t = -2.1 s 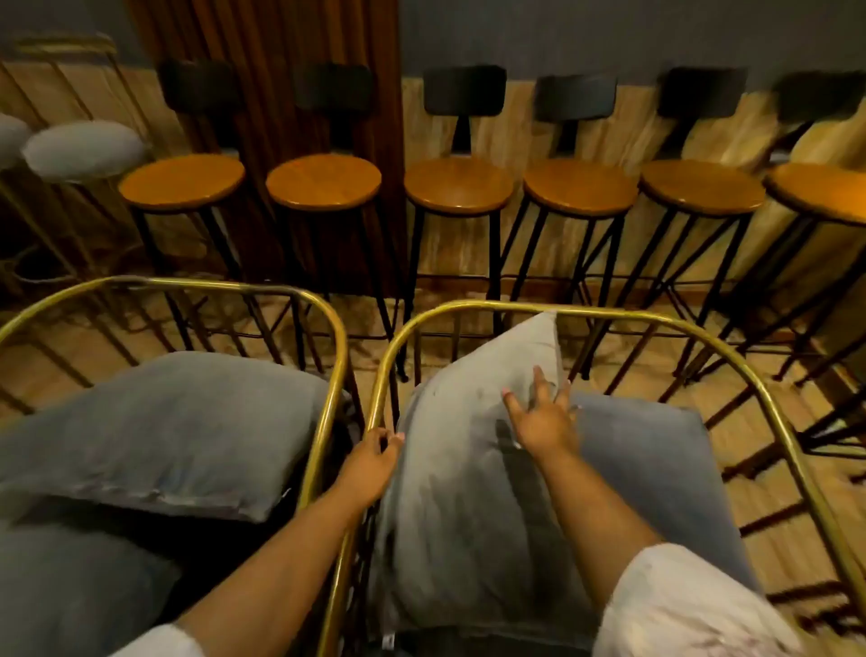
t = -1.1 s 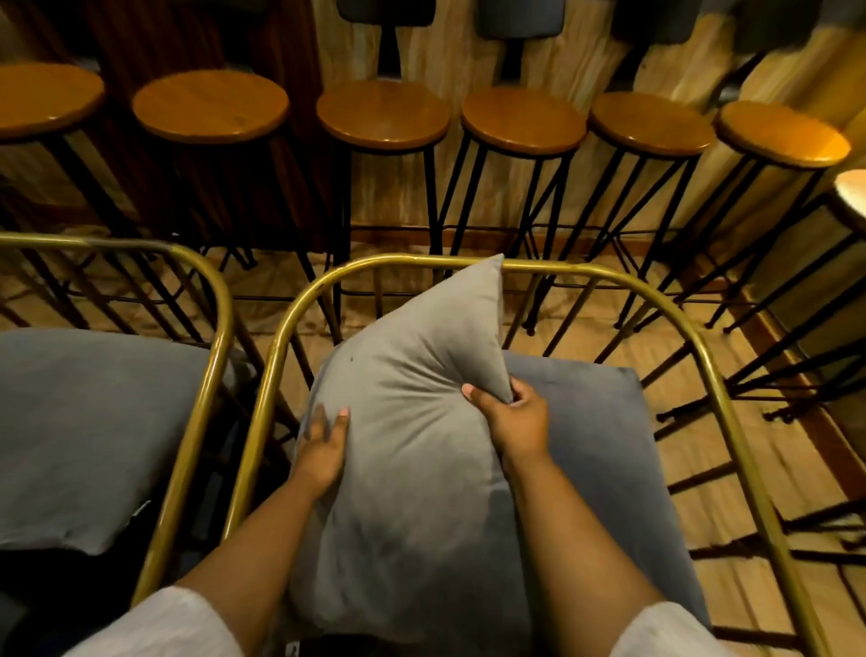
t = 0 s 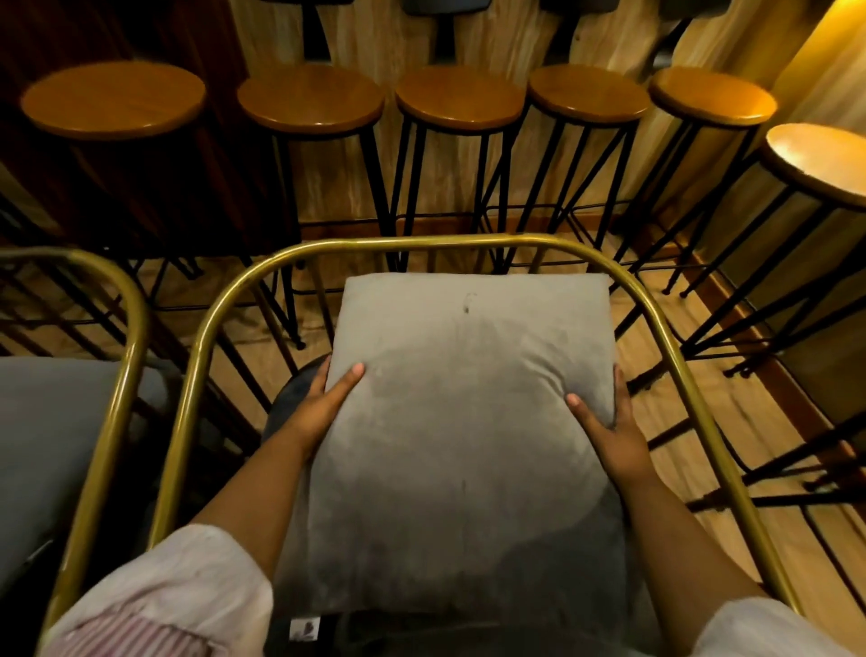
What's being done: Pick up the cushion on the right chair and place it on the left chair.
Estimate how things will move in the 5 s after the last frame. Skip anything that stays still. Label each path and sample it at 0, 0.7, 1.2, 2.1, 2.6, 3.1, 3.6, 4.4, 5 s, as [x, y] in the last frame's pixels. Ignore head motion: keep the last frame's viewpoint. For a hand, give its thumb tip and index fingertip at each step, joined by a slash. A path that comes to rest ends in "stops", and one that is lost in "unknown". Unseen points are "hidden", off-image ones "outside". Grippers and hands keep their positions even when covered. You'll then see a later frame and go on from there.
light grey velvet cushion: [467, 433] [347, 500] outside outside outside outside stops
blue-grey velvet cushion: [557, 426] [557, 426] [557, 426] [557, 426] [557, 426] [557, 426] [557, 426] [492, 469] [500, 474]
left hand: [361, 362]/[334, 352] [106, 505]/[10, 384] unknown
right hand: [567, 390]/[619, 359] [532, 404]/[558, 351] outside outside outside outside [401, 456]/[451, 401] [579, 388]/[605, 384] [588, 401]/[618, 377]

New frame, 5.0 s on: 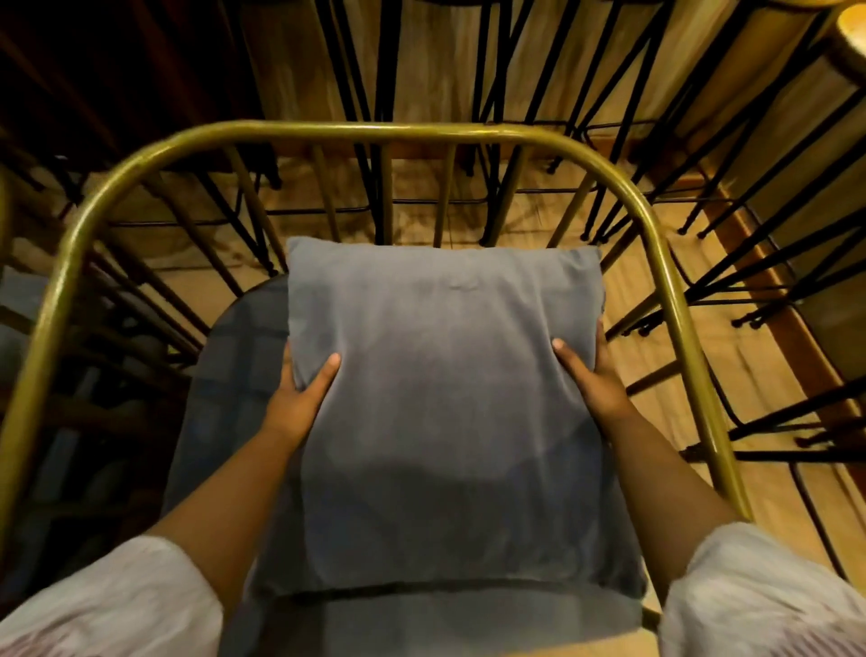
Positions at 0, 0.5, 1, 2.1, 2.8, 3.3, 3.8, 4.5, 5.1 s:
light grey velvet cushion: outside outside outside outside outside outside outside [380, 59] [419, 170]
blue-grey velvet cushion: [449, 413] [433, 485] [434, 495] [416, 435] stops
left hand: [342, 352]/[300, 333] [292, 441]/[241, 409] [388, 452]/[342, 400] outside outside outside unknown
right hand: [553, 335]/[597, 310] [538, 412]/[579, 372] [485, 432]/[511, 379] outside outside outside outside outside [497, 157]/[557, 136]

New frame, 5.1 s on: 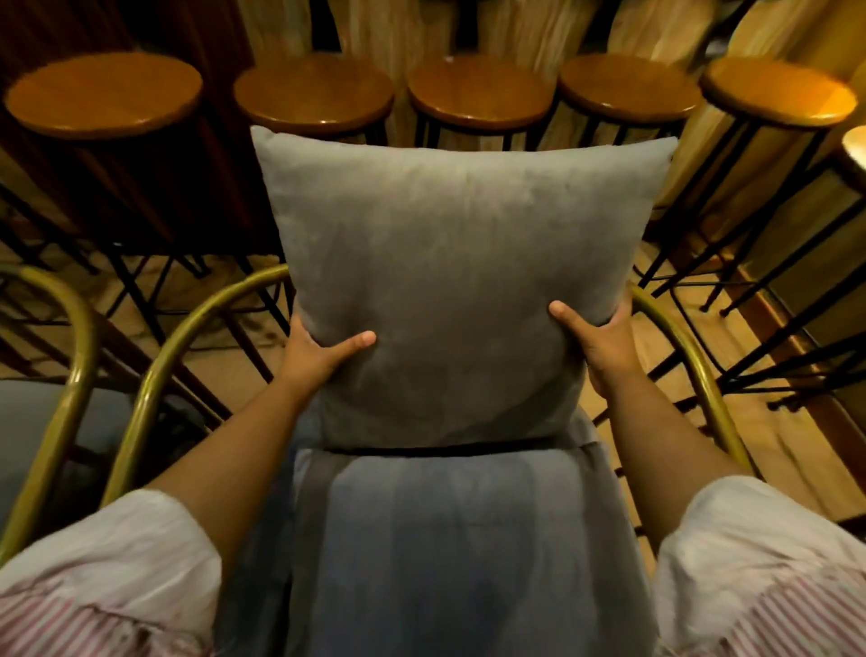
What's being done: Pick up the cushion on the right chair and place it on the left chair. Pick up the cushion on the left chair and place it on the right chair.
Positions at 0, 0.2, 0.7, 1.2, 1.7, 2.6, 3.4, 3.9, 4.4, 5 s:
light grey velvet cushion: [460, 291] [459, 307] [466, 313] [455, 298] stops
grey velvet cushion with frayed seam: [34, 440] [34, 440] [34, 440] [34, 440] [34, 440] outside outside outside outside outside
left hand: [369, 334]/[308, 289] [375, 350]/[319, 308] [373, 344]/[324, 306] [372, 406]/[353, 353] unknown
right hand: [547, 306]/[600, 277] [546, 323]/[597, 294] [550, 333]/[609, 311] [523, 369]/[553, 319] outside outside outside/[95, 428] outside outside unknown

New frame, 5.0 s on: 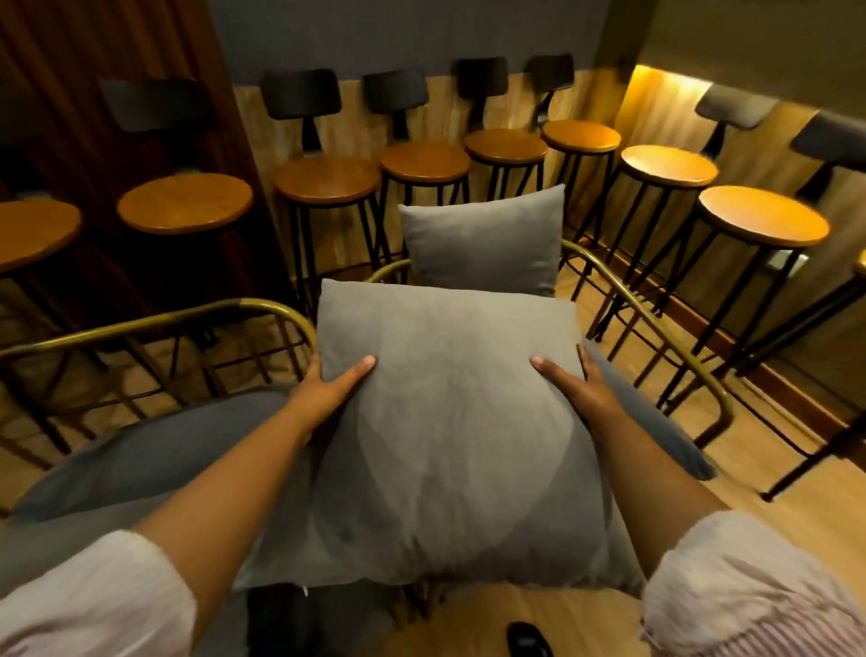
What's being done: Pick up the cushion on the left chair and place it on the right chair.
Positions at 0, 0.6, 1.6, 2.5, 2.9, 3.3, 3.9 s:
grey velvet cushion with frayed seam: [447, 433] [544, 409] [569, 375] stops
flat grey-green cushion: [122, 535] [122, 535] [122, 535] outside outside [173, 602] [196, 575]
left hand: [376, 354]/[337, 341] [538, 356]/[479, 342] [431, 390]/[414, 386] outside outside outside [41, 598]/[7, 600]
right hand: [532, 356]/[577, 340] [607, 331]/[627, 310] [464, 372]/[459, 361] [112, 592]/[208, 541] [136, 602]/[230, 531] [173, 520]/[230, 469] [184, 521]/[255, 462]

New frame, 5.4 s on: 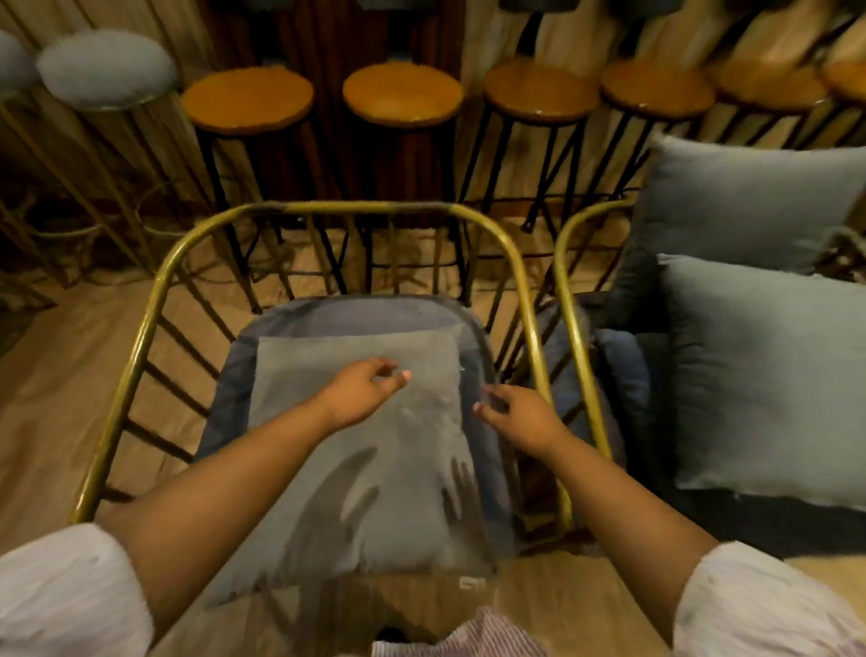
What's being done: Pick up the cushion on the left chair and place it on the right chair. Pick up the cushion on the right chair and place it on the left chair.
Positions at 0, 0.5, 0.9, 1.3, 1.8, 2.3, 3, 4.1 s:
grey velvet cushion with frayed seam: [778, 379] [778, 379] [737, 406] [733, 411] [750, 396] [640, 327] [357, 282] [361, 250]
left hand: [410, 369]/[401, 366] [716, 336]/[709, 348] [790, 335]/[734, 313] [769, 329]/[704, 306] [808, 313]/[704, 308] [662, 267]/[580, 256] [265, 233]/[218, 227] [287, 258]/[258, 248]
right hand: [474, 406]/[481, 387] [815, 367]/[822, 349] outside outside outside outside/[838, 243] [438, 235]/[452, 227] [404, 263]/[442, 240]

